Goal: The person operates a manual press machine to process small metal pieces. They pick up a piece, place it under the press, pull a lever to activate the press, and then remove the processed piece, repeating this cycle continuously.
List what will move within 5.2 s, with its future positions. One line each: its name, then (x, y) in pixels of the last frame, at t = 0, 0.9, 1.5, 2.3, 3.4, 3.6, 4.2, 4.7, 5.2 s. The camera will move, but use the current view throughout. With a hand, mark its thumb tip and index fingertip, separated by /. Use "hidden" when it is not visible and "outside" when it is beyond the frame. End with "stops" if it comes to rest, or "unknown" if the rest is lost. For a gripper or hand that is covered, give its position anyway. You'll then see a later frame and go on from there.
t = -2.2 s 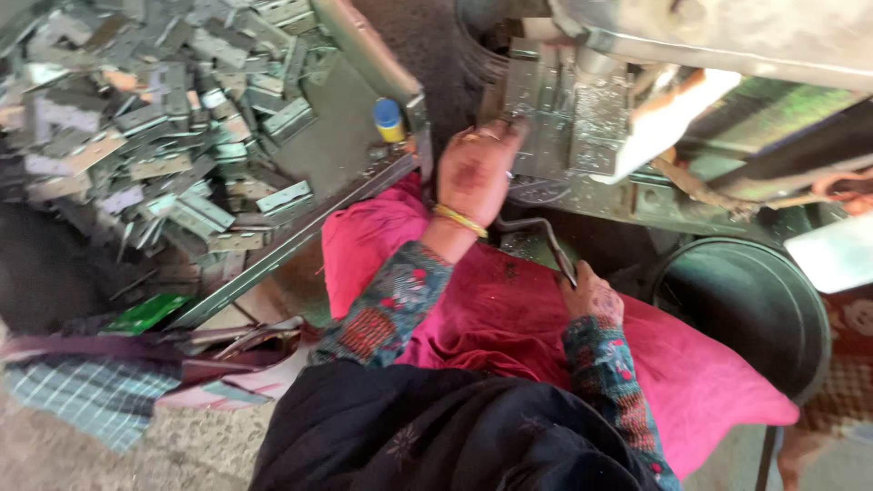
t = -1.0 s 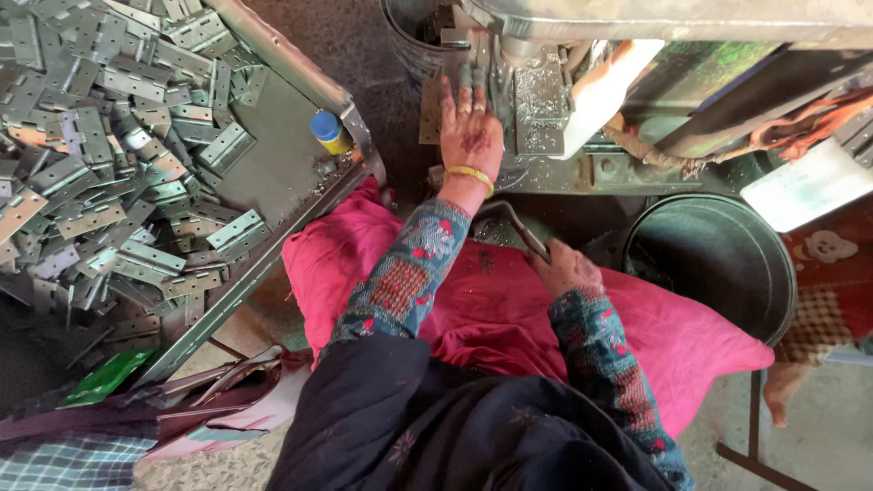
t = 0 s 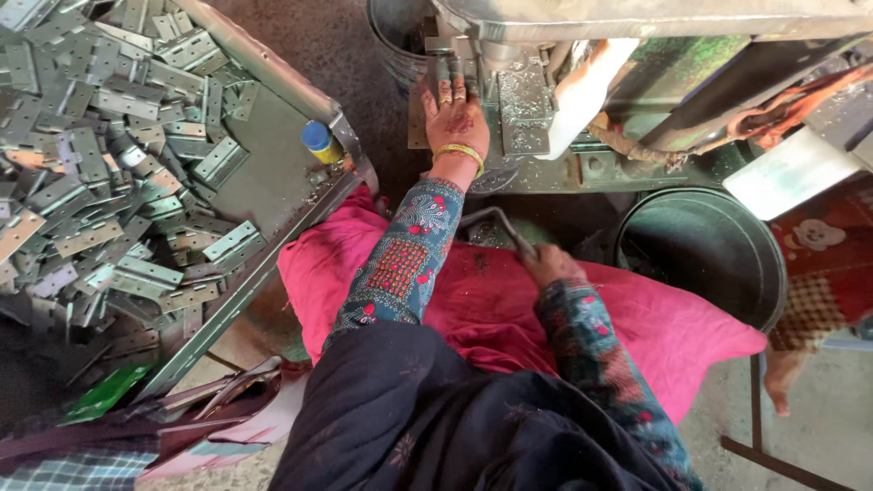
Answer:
steel hinge: (467, 60) (471, 62) (483, 110) (469, 87) (469, 83) (463, 67) (455, 59) hidden hidden
steel hinge: (220, 161) (220, 161) (220, 161) (220, 161) (220, 161) (220, 161) (220, 161) (262, 177) (287, 176)
left hand: (473, 110)/(469, 98) (478, 121)/(472, 96) (491, 141)/(488, 129) (476, 130)/(473, 119) (474, 127)/(471, 112) (473, 128)/(469, 115) (469, 119)/(466, 100) (257, 176)/(242, 167) (287, 190)/(278, 183)
right hand: (514, 259)/(528, 263) (528, 251)/(544, 240) (533, 227)/(544, 220) (513, 257)/(527, 263) (514, 261)/(528, 267) (513, 260)/(525, 260) (508, 271)/(522, 273) (532, 236)/(549, 234) (530, 239)/(544, 233)

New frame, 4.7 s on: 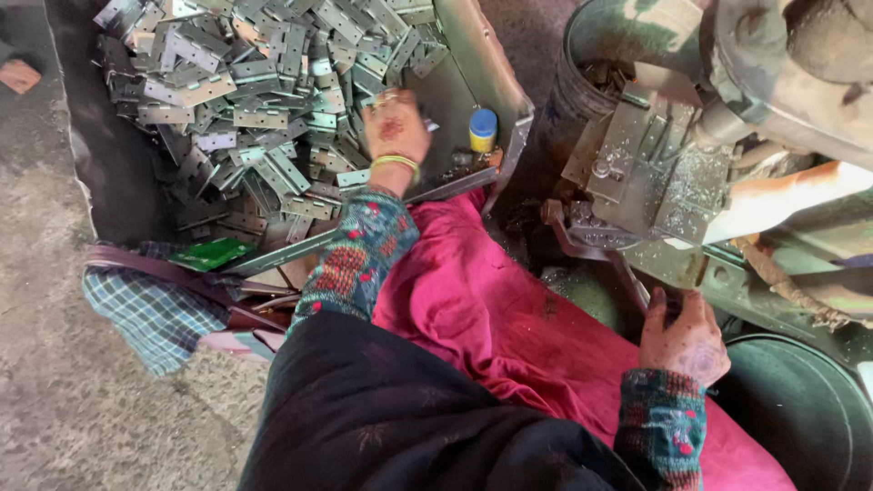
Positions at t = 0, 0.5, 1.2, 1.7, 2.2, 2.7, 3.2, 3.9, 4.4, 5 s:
bent metal press lever: (621, 270) (622, 265) (632, 275) (651, 252) (645, 244) (635, 270) (610, 285) (607, 279) (601, 283) (610, 276)
steel hinge: (423, 123) (436, 131) (447, 148) (605, 291) (630, 201) (657, 160) (677, 135) (669, 142) (678, 108) (685, 92)
left hand: (421, 120)/(412, 107) (432, 144)/(426, 134) (453, 158)/(449, 145) (583, 297)/(590, 267) (597, 226)/(621, 207) (631, 197)/(632, 181) (638, 187)/(635, 177) (633, 185)/(632, 179) (642, 160)/(641, 146) (648, 153)/(641, 147)
right hand: (657, 291)/(674, 297) (651, 293)/(667, 294) (642, 303)/(671, 287) (594, 307)/(592, 293) (648, 282)/(675, 253) (661, 309)/(669, 301) (598, 321)/(613, 330) (603, 311)/(613, 325) stops

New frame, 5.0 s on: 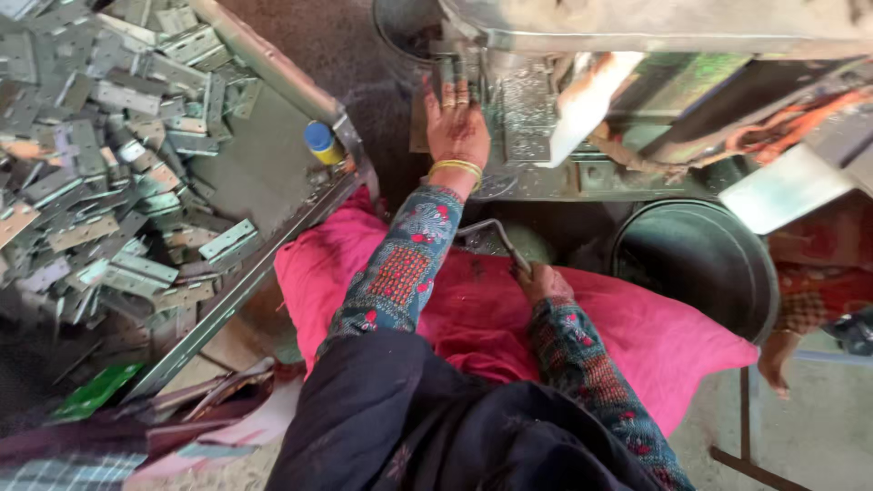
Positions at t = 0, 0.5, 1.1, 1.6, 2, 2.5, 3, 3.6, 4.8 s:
steel hinge: (468, 65) (464, 82) (487, 129) (475, 125) (471, 113) (472, 94) (471, 106) (467, 96) hidden
left hand: (476, 124)/(471, 120) (471, 124)/(469, 112) (486, 160)/(487, 135) (475, 180)/(470, 160) (477, 152)/(472, 138) (476, 135)/(471, 122) (477, 139)/(471, 125) (470, 136)/(467, 126) (246, 240)/(244, 226)
right hand: (508, 277)/(522, 278) (509, 280)/(522, 280) (520, 224)/(535, 220) (516, 236)/(533, 226) (510, 276)/(522, 266) (511, 271)/(529, 271) (507, 271)/(522, 276) (511, 277)/(525, 278) (509, 284)/(528, 273)

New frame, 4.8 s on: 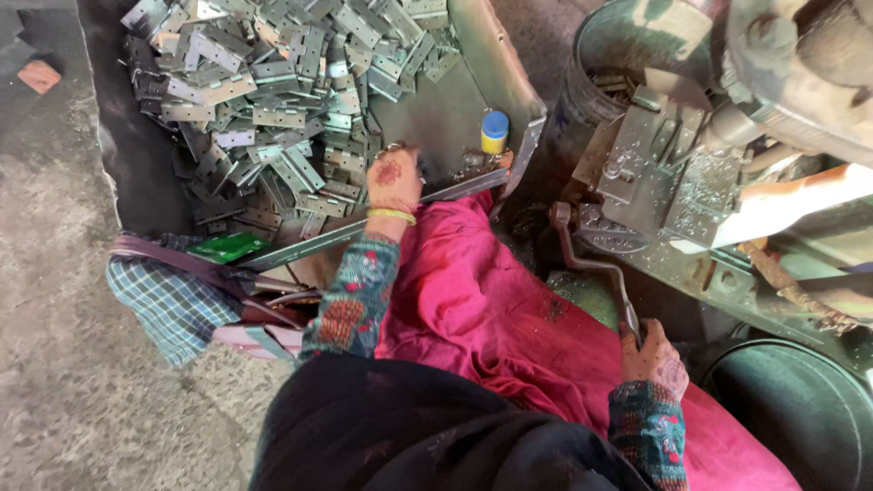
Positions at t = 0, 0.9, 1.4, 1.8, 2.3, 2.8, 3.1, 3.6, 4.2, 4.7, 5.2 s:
bent metal press lever: (618, 282) (646, 284) (651, 279) (642, 280) (628, 283) (634, 282) (628, 281) (629, 280) (646, 271) (651, 272) (644, 276)
steel hinge: (406, 161) (685, 290) (696, 180) (692, 156) (699, 151) (710, 130) (705, 129) (698, 122) (693, 148) (699, 180) (704, 149)
left hand: (413, 170)/(416, 157) (639, 291)/(657, 261) (652, 205)/(673, 179) (663, 193)/(662, 182) (662, 192)/(659, 178) (667, 178)/(660, 168) (669, 178)/(666, 164) (662, 169)/(662, 153) (648, 203)/(653, 171) (674, 200)/(676, 184) (667, 190)/(661, 178)
right hand: (624, 325)/(645, 325) (656, 320)/(653, 303) (676, 305)/(683, 301) (651, 316)/(671, 306) (624, 317)/(637, 329) (628, 318)/(645, 328) (624, 314)/(636, 327) (624, 321)/(636, 329) (668, 293)/(694, 290) (669, 289)/(685, 289) (647, 302)/(672, 301)

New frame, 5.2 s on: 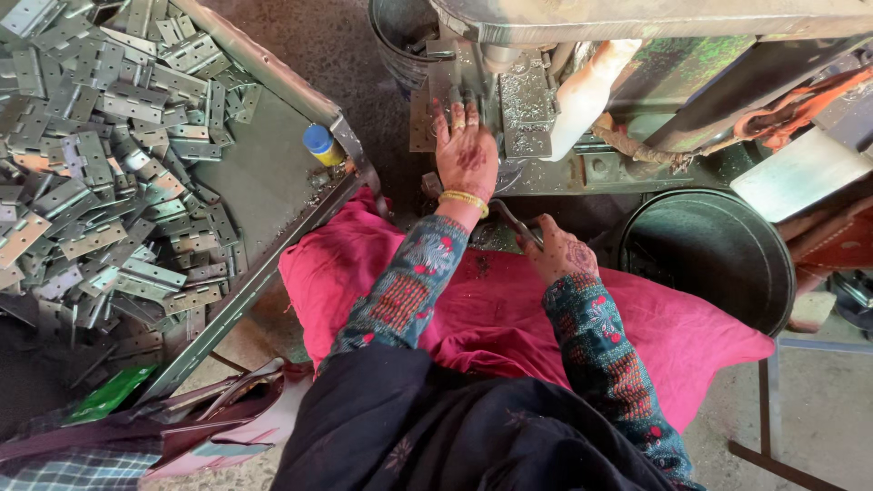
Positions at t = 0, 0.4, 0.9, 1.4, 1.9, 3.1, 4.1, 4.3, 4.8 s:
steel hinge: (476, 95) (472, 84) (474, 86) (474, 73) (467, 71) hidden hidden hidden hidden
steel hinge: hidden hidden hidden hidden hidden (229, 214) (271, 230) (285, 219) (472, 138)
left hand: (483, 138)/(476, 129) (482, 133)/(477, 123) (477, 128)/(473, 124) (477, 125)/(468, 106) (474, 114)/(468, 105) (252, 218)/(246, 211) (279, 235)/(273, 213) (283, 218)/(283, 208) (483, 170)/(477, 150)
right hand: (520, 241)/(542, 227) (517, 257)/(536, 263) (517, 263)/(532, 261) (518, 260)/(533, 260) (521, 259)/(536, 260) (533, 231)/(549, 236) (530, 240)/(539, 236) stops

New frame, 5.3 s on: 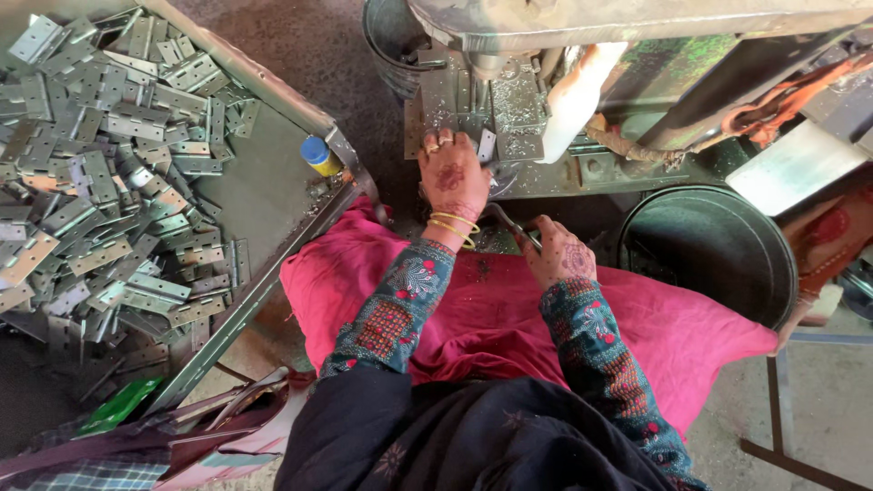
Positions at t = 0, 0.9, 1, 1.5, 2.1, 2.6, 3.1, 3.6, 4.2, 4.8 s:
bent metal press lever: (506, 221) (504, 227) (504, 227) (503, 230) (506, 236) (505, 238) (508, 231) (508, 229) (508, 232) (508, 245)
steel hinge: (484, 146) (533, 211) (534, 210) (465, 138) (466, 103) (464, 98) (465, 117) (468, 107) (468, 115) (465, 102)
left hand: (484, 169)/(465, 147) (522, 218)/(528, 201) (519, 212)/(523, 195) (469, 174)/(462, 145) (472, 139)/(467, 124) (475, 143)/(471, 130) (467, 166)/(466, 127) (476, 148)/(469, 141) (477, 149)/(470, 136) (471, 139)/(467, 129)
right hand: (524, 242)/(538, 223) (542, 240)/(557, 196) (543, 229)/(549, 197) (533, 241)/(542, 216) (517, 264)/(532, 259) (516, 270)/(526, 268) (520, 261)/(540, 257) (521, 262)/(541, 262) (521, 262)/(540, 261) (511, 275)/(527, 279)

